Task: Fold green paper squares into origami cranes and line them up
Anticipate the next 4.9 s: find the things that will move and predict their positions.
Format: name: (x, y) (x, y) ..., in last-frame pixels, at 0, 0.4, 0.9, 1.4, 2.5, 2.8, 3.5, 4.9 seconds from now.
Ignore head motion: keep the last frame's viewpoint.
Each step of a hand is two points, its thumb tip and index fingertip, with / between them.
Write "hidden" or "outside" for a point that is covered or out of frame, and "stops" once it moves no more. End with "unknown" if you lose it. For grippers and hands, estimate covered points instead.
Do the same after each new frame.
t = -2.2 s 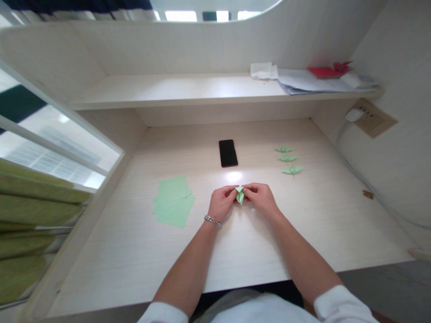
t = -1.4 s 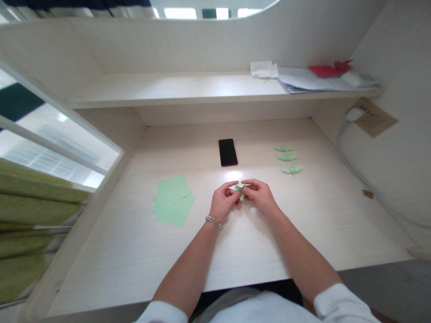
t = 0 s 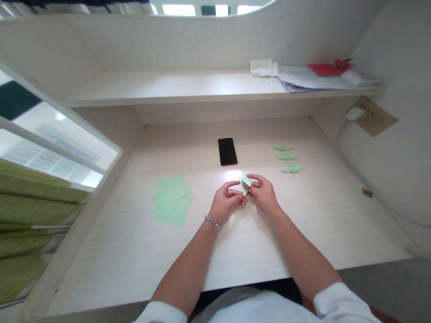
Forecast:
partly folded green paper crane: (245, 185) (246, 184) (246, 184) (246, 184) (245, 185) (245, 185) (244, 189) (240, 200)
left hand: (245, 197)/(240, 184) (247, 196)/(245, 196) (247, 195)/(245, 197) (246, 194)/(245, 198) (248, 197)/(245, 200) (250, 201)/(246, 200) (241, 191)/(240, 188) (241, 194)/(237, 195)
right hand: (244, 186)/(247, 177) (244, 186)/(248, 176) (245, 186)/(248, 176) (245, 185)/(248, 176) (243, 186)/(247, 178) (244, 186)/(247, 178) (243, 188)/(243, 181) (241, 195)/(238, 191)

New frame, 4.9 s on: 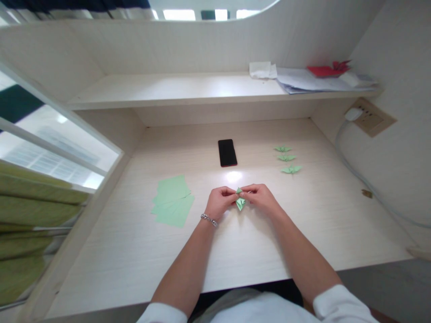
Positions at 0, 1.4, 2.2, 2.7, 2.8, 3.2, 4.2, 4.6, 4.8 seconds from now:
partly folded green paper crane: (240, 201) (242, 207) (242, 207) (243, 208) (244, 209) (242, 204) (240, 194) stops
left hand: (241, 195)/(237, 196) (238, 192)/(239, 194) (240, 197)/(239, 197) (239, 193)/(238, 195) (235, 189)/(234, 191) (238, 191)/(238, 193) (237, 192)/(236, 189) stops
right hand: (241, 196)/(238, 192) (238, 201)/(239, 204) (239, 202)/(237, 204) (238, 203)/(240, 207) (238, 204)/(242, 209) (239, 198)/(240, 202) (243, 191)/(240, 187) stops

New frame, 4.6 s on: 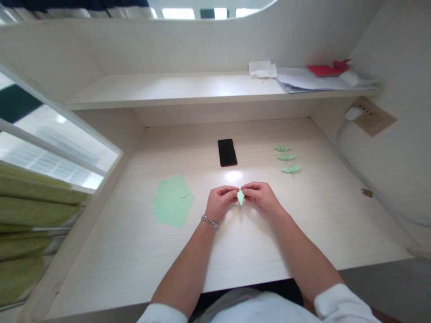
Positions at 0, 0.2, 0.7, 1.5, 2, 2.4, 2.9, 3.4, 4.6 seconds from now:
left hand: (238, 193)/(239, 191) (240, 194)/(237, 189) (237, 190)/(232, 183) (241, 193)/(237, 189) (234, 187)/(231, 187) (239, 190)/(237, 191) stops

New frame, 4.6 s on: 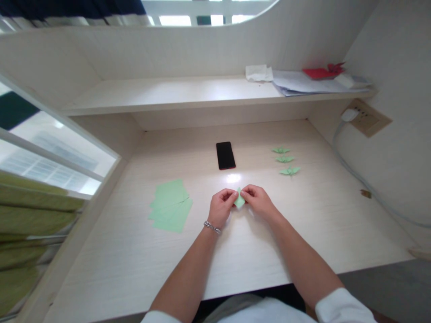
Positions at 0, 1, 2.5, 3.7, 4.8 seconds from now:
partly folded green paper crane: (239, 200) (239, 191) (237, 191) (238, 196) (240, 199)
right hand: (240, 194)/(242, 198) (241, 189)/(245, 189) (241, 191)/(238, 192) (239, 193)/(238, 191) (240, 191)/(243, 189)

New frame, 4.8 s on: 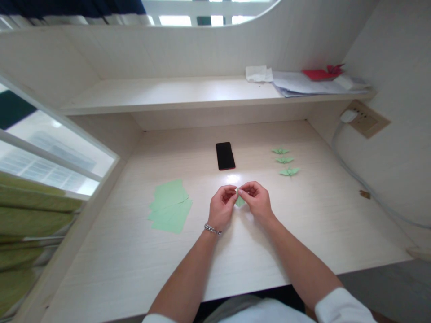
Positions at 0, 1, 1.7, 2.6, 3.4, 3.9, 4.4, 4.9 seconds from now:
left hand: (239, 195)/(236, 189) (241, 198)/(237, 190) (235, 193)/(234, 193) (235, 192)/(234, 194) (233, 192)/(232, 194) (240, 196)/(239, 195) (244, 201)/(243, 202) (241, 195)/(238, 194)
right hand: (240, 191)/(243, 189) (242, 190)/(246, 186) (237, 198)/(240, 190) (235, 200)/(237, 192) (236, 195)/(239, 197) (240, 192)/(241, 196) stops

